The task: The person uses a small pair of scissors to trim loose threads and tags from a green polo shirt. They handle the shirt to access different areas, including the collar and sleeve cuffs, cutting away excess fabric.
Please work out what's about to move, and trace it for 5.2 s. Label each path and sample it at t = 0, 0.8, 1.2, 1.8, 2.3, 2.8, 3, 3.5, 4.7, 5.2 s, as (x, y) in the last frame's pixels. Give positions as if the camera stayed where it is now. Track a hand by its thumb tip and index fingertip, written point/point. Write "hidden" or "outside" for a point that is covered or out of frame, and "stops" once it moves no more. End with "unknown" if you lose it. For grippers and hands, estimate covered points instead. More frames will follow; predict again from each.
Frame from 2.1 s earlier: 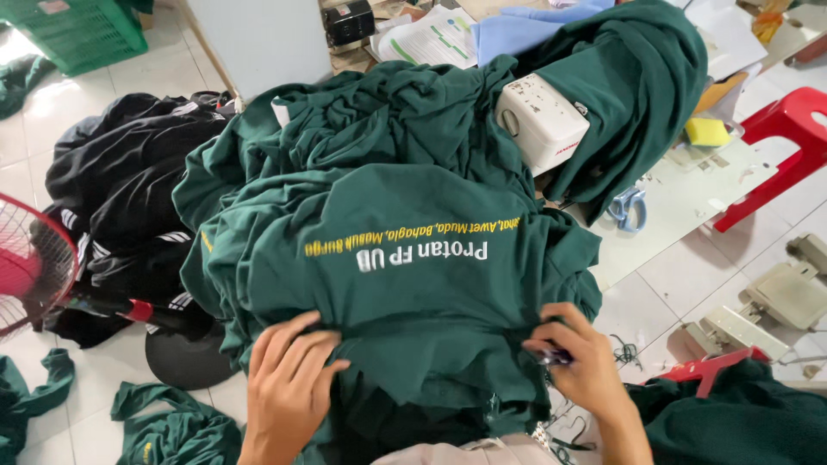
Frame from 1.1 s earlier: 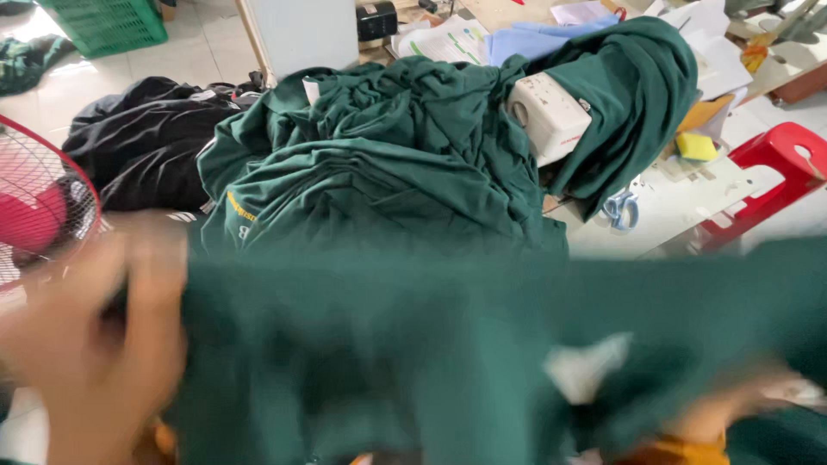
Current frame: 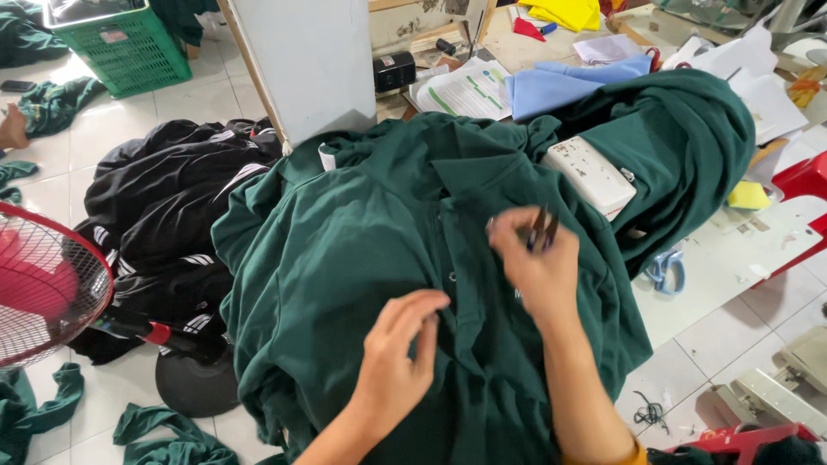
green long-sleeved polo shirt: (433, 304) (434, 270) (432, 274) (433, 275) (432, 275) (437, 277) (438, 277) (441, 284) (435, 269) (442, 266)
small dark thread scissors: (541, 231) (482, 300) (470, 299) (479, 304) (506, 309) (499, 305) (492, 308) (491, 310) (513, 228) (526, 239)
left hand: (432, 315)/(449, 300) (438, 284)/(453, 279) (438, 291)/(457, 281) (450, 287)/(454, 283) (454, 282)/(458, 281) (457, 275)/(454, 285) (450, 275)/(451, 283) (448, 280)/(449, 273) (449, 227)/(454, 239) (467, 226)/(464, 231)
right hand: (488, 231)/(490, 233) (477, 286)/(475, 284) (480, 289)/(469, 277) (475, 282)/(477, 286) (478, 289)/(473, 288) (465, 286)/(467, 292) (463, 290)/(462, 291) (459, 300)/(474, 297) (485, 226)/(489, 219) (491, 230)/(494, 223)

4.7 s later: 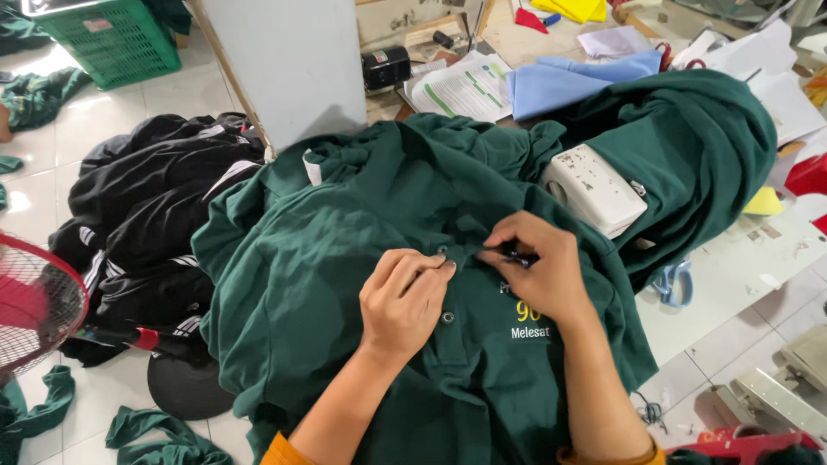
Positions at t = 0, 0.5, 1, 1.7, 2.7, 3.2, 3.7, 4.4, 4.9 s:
small dark thread scissors: (513, 254) (528, 266) (528, 267) (490, 288) (483, 299) (507, 283) (459, 256) (482, 260) (473, 269)
left hand: (443, 256)/(448, 270) (462, 255)/(459, 261) (441, 258)/(452, 261) (447, 267)/(459, 275) (431, 285)/(460, 301) (500, 438)/(484, 451) (414, 451)/(423, 463) (441, 255)/(444, 249) (441, 266)/(436, 260)
right hand: (482, 251)/(487, 244) (490, 255)/(493, 248) (493, 258)/(493, 251) (476, 289)/(485, 285) (484, 295)/(485, 301) (469, 267)/(507, 290) (441, 256)/(458, 245) (472, 258)/(473, 252) (468, 273)/(469, 266)

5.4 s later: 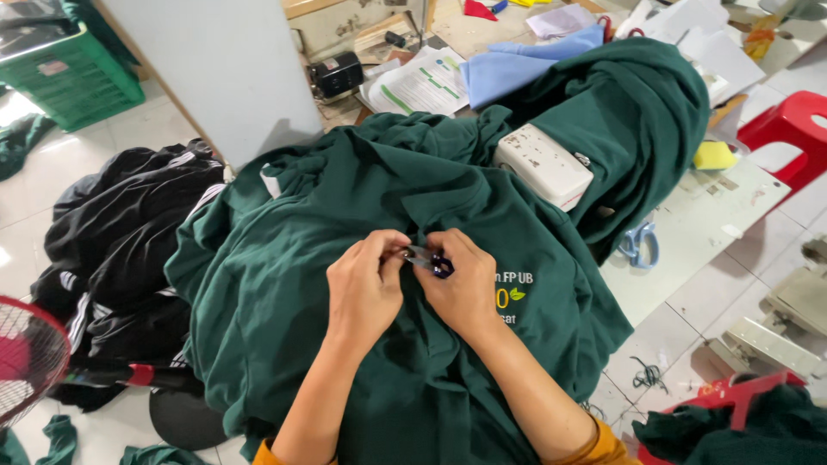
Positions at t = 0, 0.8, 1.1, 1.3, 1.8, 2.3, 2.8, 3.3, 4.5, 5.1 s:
green long-sleeved polo shirt: (407, 310) (407, 301) (398, 300) (399, 299) (397, 301) (400, 306) (399, 301) (425, 316) (407, 305) (391, 337)
small dark thread scissors: (429, 261) (448, 248) (447, 250) (437, 272) (430, 293) (434, 295) (445, 282) (653, 293) hidden (437, 264)
left hand: (399, 253)/(406, 248) (397, 249)/(404, 248) (404, 250)/(400, 247) (389, 250)/(388, 244) (373, 257)/(368, 266) (397, 257)/(378, 255) (379, 259)/(367, 272) (412, 256)/(393, 234) (378, 363)/(388, 317) outside
right hand: (422, 253)/(426, 252) (424, 254)/(421, 252) (417, 255)/(417, 255) (408, 260)/(405, 261) (399, 278)/(398, 278) (410, 265)/(407, 266) (404, 279)/(408, 278) (609, 278)/(621, 258) (675, 461)/(668, 442) (418, 256)/(450, 272)

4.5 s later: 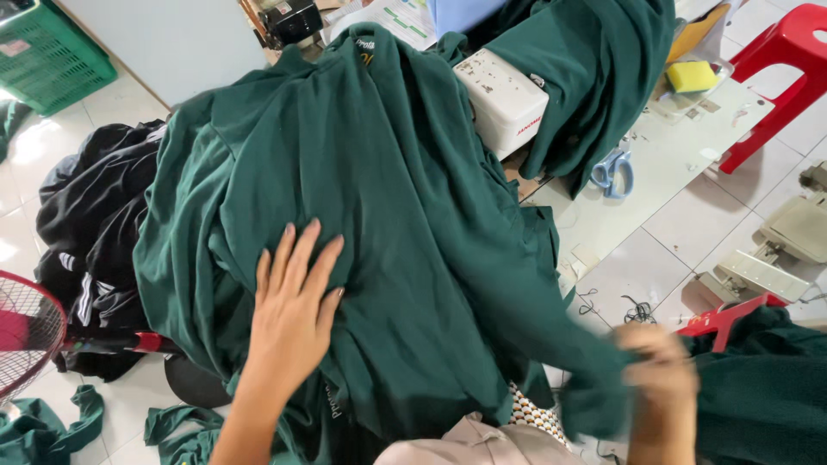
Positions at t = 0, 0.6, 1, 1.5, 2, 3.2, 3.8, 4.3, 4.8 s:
green long-sleeved polo shirt: (375, 239) (353, 264) (354, 270) (334, 265) (339, 261) (340, 253) (339, 258) (333, 258) (346, 251)
small dark thread scissors: hidden (388, 186) (466, 203) (420, 278) (423, 291) (482, 273) (482, 255) (472, 276) (477, 275)
left hand: (338, 286)/(343, 242) outside/(423, 450) (329, 316)/(314, 302) (326, 316)/(333, 299) (355, 282)/(354, 265) (380, 302)/(404, 291) (374, 343)/(375, 326) (403, 313)/(403, 312) (374, 323)/(388, 329)
right hand: (641, 367)/(635, 351) (369, 181)/(401, 194) (426, 198)/(421, 191) (357, 287)/(371, 226) (381, 303)/(391, 283) (464, 272)/(442, 279) (460, 253)/(469, 270) (450, 265)/(447, 287) (469, 262)/(481, 287)

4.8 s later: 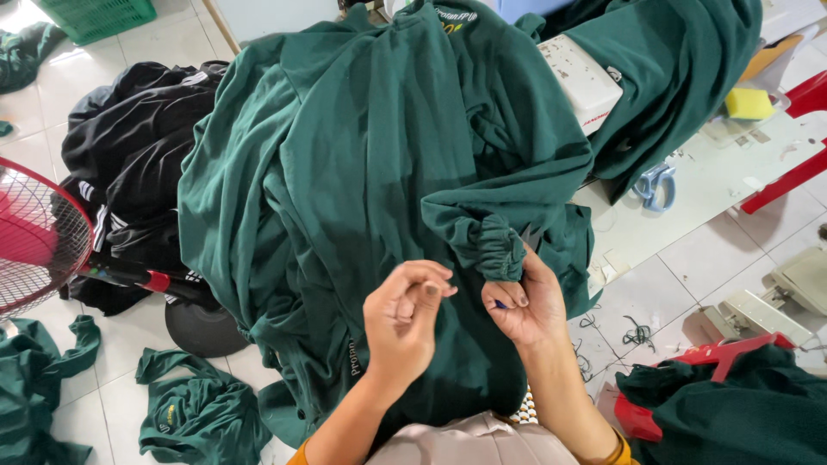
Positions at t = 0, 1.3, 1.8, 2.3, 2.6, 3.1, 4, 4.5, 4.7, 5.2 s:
green long-sleeved polo shirt: (394, 213) (388, 203) (392, 199) (394, 201) (391, 207) (384, 219) (423, 223) (391, 230) (396, 233) (391, 226)
small dark thread scissors: (523, 256) (538, 309) (521, 294) (544, 301) (555, 283) (536, 311) (441, 143) (385, 45) (347, 81) (388, 39)
left hand: (435, 277)/(445, 287) (475, 267)/(481, 287) (479, 274)/(490, 289) (477, 282)/(488, 298) (491, 304)/(480, 284) (472, 338)/(461, 322) (280, 295)/(249, 275) (154, 306)/(171, 302) (217, 317)/(197, 314) (183, 423)/(157, 398)
right hand: (517, 242)/(526, 268) (532, 302)/(531, 296) (520, 292)/(531, 296) (534, 298)/(539, 296) (519, 286)/(512, 265) (496, 329)/(490, 289) (691, 196)/(695, 203) (371, 56)/(366, 29) (339, 96)/(347, 80) (361, 64)/(360, 70)

